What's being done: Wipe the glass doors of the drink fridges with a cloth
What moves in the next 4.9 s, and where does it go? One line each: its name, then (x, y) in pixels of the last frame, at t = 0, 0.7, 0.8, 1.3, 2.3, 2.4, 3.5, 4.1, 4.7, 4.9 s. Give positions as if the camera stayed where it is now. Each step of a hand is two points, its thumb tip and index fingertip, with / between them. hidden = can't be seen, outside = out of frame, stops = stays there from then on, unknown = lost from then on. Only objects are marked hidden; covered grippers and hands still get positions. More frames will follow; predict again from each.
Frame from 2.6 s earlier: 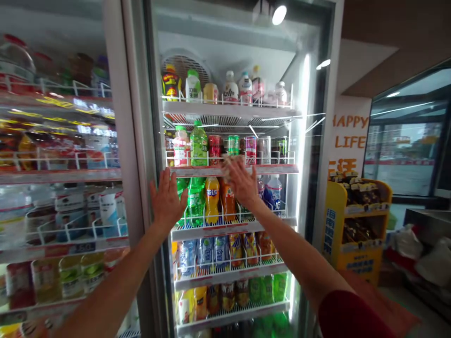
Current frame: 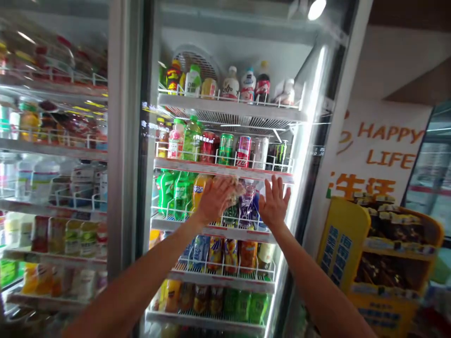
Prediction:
small beige cloth: (233, 188) (169, 135) (214, 170) (218, 183) (177, 130) (217, 153) (240, 173) (268, 218) (242, 252) (226, 203)
left hand: (220, 194)/(223, 181) (188, 157)/(185, 142) (204, 173)/(208, 161) (208, 182)/(214, 170) (191, 149)/(188, 133) (210, 166)/(213, 151) (233, 190)/(243, 180) (258, 230)/(271, 225) (233, 254)/(248, 254) (217, 227)/(231, 222)
right hand: (261, 195)/(266, 179) (265, 185)/(268, 169) (266, 186)/(268, 169) (266, 187)/(269, 171) (269, 188)/(275, 173) (267, 187)/(273, 171) (279, 203)/(283, 187) (299, 230)/(305, 211) (284, 256)/(286, 234) (272, 257)/(272, 234)

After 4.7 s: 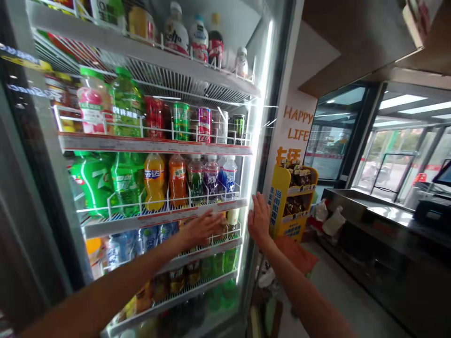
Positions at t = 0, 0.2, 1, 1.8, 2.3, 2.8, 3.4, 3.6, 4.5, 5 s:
small beige cloth: (218, 221) (196, 181) (137, 170) (151, 164) (176, 167) (189, 189) (191, 172) (177, 168) (223, 168) (187, 177)
left hand: (210, 225)/(225, 221) (190, 206)/(206, 197) (125, 204)/(141, 193) (137, 191)/(152, 180) (167, 179)/(181, 169) (177, 185)/(192, 179) (183, 186)/(186, 164) (151, 191)/(143, 163) (132, 192)/(119, 168) (134, 191)/(123, 169)
right hand: (253, 211)/(253, 194) (245, 215)/(243, 198) (209, 217)/(208, 199) (199, 232)/(199, 212) (211, 216)/(210, 198) (220, 207)/(219, 191) (186, 197)/(177, 180) (158, 189)/(152, 174) (208, 182)/(209, 168) (192, 198)/(183, 186)

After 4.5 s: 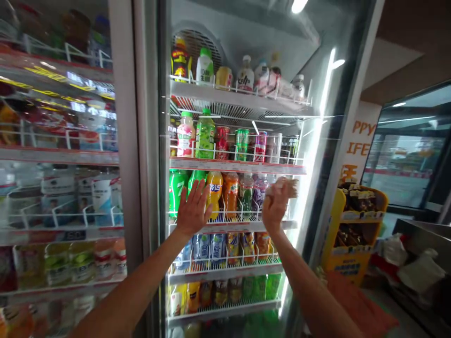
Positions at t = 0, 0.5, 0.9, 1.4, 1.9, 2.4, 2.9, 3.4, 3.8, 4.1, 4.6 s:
small beige cloth: (284, 189) (250, 194) (286, 206) (251, 214) (244, 207) (215, 186) (310, 173) (272, 165) (266, 163) (305, 151) (252, 180)
left hand: (211, 204)/(209, 185) (211, 203)/(210, 186) (219, 210)/(219, 192) (228, 211)/(229, 195) (216, 211)/(218, 195) (184, 205)/(181, 186) (213, 182)/(210, 162) (214, 182)/(211, 164) (212, 183)/(211, 163) (212, 177)/(209, 158) (212, 183)/(209, 164)
right hand: (268, 200)/(270, 188) (253, 215)/(248, 203) (278, 220)/(275, 208) (255, 227)/(248, 218) (241, 217)/(236, 201) (214, 207)/(204, 194) (289, 184)/(296, 167) (278, 178)/(275, 163) (269, 177)/(267, 161) (291, 170)/(292, 154) (249, 199)/(245, 184)

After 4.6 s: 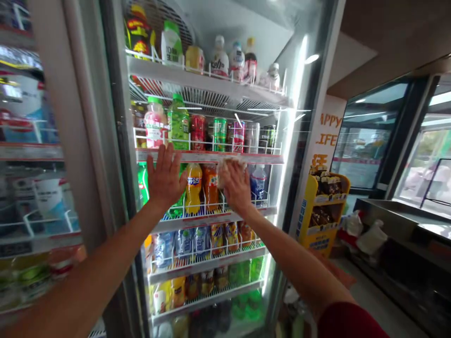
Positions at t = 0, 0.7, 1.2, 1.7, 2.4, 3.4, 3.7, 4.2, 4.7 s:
small beige cloth: (230, 171) (264, 192) (258, 189) (199, 214) (162, 208) (256, 208) (285, 191) (247, 204) (262, 193)
left hand: (187, 176)/(181, 155) (197, 217)/(199, 201) (193, 220)/(198, 204) (165, 241)/(170, 223) unknown
right hand: (227, 190)/(223, 175) (255, 207)/(256, 194) (247, 211)/(246, 197) (201, 229)/(190, 218) (161, 238)/(148, 225) (258, 211)/(253, 200) (280, 202)/(281, 190) (251, 206)/(244, 196) (264, 197)/(259, 185)

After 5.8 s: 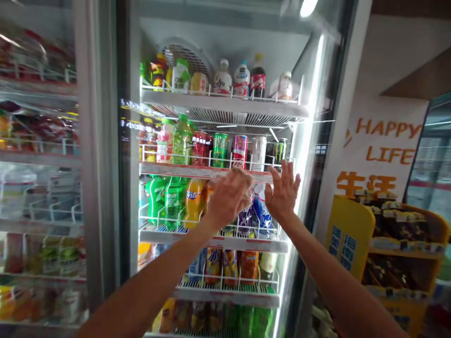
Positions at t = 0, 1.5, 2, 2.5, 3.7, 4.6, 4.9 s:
small beige cloth: (242, 183) (219, 148) (184, 140) (222, 199) (266, 247) (276, 227) (242, 263)
left hand: (234, 193)/(233, 174) (226, 167)/(229, 148) (206, 165)/(201, 145) (208, 206)/(214, 189) (255, 243)/(275, 237) (261, 242)/(281, 238) (230, 261)/(249, 263)
right hand: (268, 185)/(270, 166) (280, 182)/(284, 163) (279, 183)/(284, 164) (281, 184)/(285, 163) (283, 184)/(284, 165) (291, 188)/(287, 166) (284, 184)/(289, 166)

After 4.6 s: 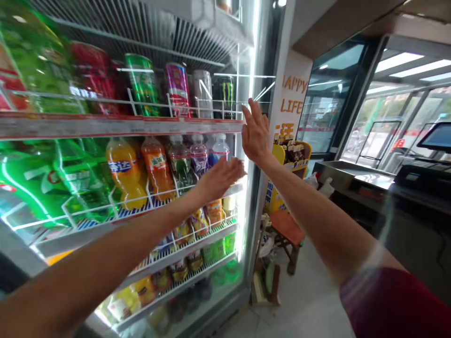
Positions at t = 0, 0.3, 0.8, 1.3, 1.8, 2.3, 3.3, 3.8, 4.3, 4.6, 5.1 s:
small beige cloth: (238, 169) (215, 209) (165, 161) (150, 172) (154, 214) (110, 168) (200, 181) (208, 224) (198, 230) (206, 215) (210, 225)
left hand: (227, 185)/(244, 176) (203, 212)/(221, 206) (164, 191)/(175, 172) (145, 202)/(158, 183) (122, 221)/(140, 205) (123, 192)/(117, 167) (191, 205)/(204, 191) (201, 229)/(215, 218) (187, 238)/(205, 230) (189, 223)/(208, 214) (203, 236)/(218, 227)
right hand: (248, 128)/(242, 105) (241, 126)/(243, 105) (236, 135)/(242, 113) (236, 136)/(242, 114) stops

